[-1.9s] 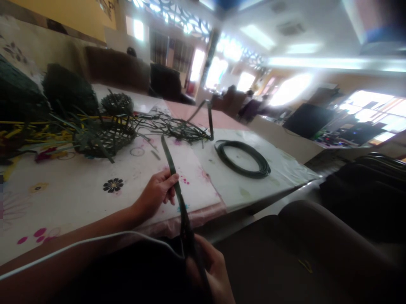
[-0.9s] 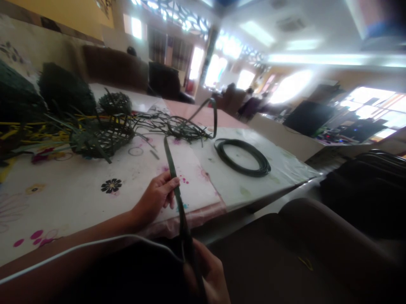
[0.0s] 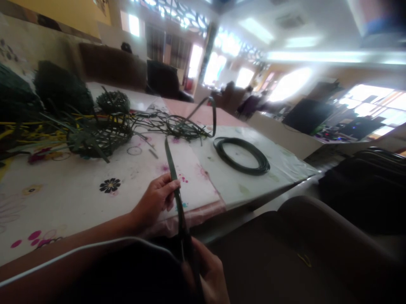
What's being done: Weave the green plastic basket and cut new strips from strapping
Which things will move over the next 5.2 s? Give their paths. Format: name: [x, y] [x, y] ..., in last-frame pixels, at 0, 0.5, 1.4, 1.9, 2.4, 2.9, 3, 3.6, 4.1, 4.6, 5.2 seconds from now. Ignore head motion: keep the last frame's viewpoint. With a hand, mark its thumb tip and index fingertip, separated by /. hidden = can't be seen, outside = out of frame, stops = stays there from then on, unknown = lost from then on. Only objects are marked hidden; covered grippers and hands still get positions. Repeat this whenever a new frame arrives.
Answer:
black-handled scissors: [187, 242] [187, 244] [188, 247] [188, 247] [187, 248] [187, 253] stops
left hand: [181, 180]/[176, 186] [182, 181]/[179, 185] [184, 183]/[179, 187] [182, 183]/[180, 184] [183, 184]/[181, 187] [182, 181]/[180, 183] [183, 184]/[182, 184] [183, 183]/[181, 185] [186, 188]/[184, 190] [185, 185]/[181, 187] [180, 180]/[177, 181]
right hand: [183, 264]/[181, 242] [182, 266]/[184, 241] [180, 270]/[181, 246] [180, 270]/[184, 245] [180, 274]/[180, 256] [176, 276]/[179, 255] [176, 275]/[179, 254] [177, 276]/[181, 252] [177, 272]/[180, 251] stops

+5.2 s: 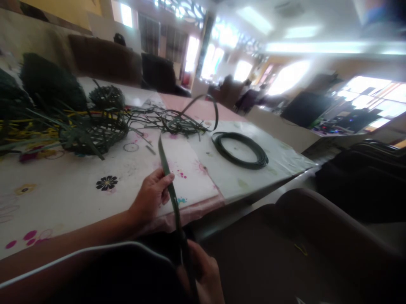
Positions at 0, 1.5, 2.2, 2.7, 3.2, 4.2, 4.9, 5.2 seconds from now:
long green strapping strip: [166, 168] [170, 170] [171, 171] stops
left hand: [177, 176]/[174, 177] [180, 178]/[176, 182] [180, 180]/[175, 186] [183, 185]/[177, 190] [181, 183]/[174, 189] [183, 187]/[178, 192] [183, 188]/[179, 191] [181, 184]/[176, 189]
right hand: [178, 266]/[178, 245] [181, 266]/[181, 246] [180, 271]/[181, 247] [181, 270]/[182, 247] [177, 271]/[181, 246] [180, 270]/[182, 246] [180, 271]/[183, 247] [181, 275]/[181, 253]

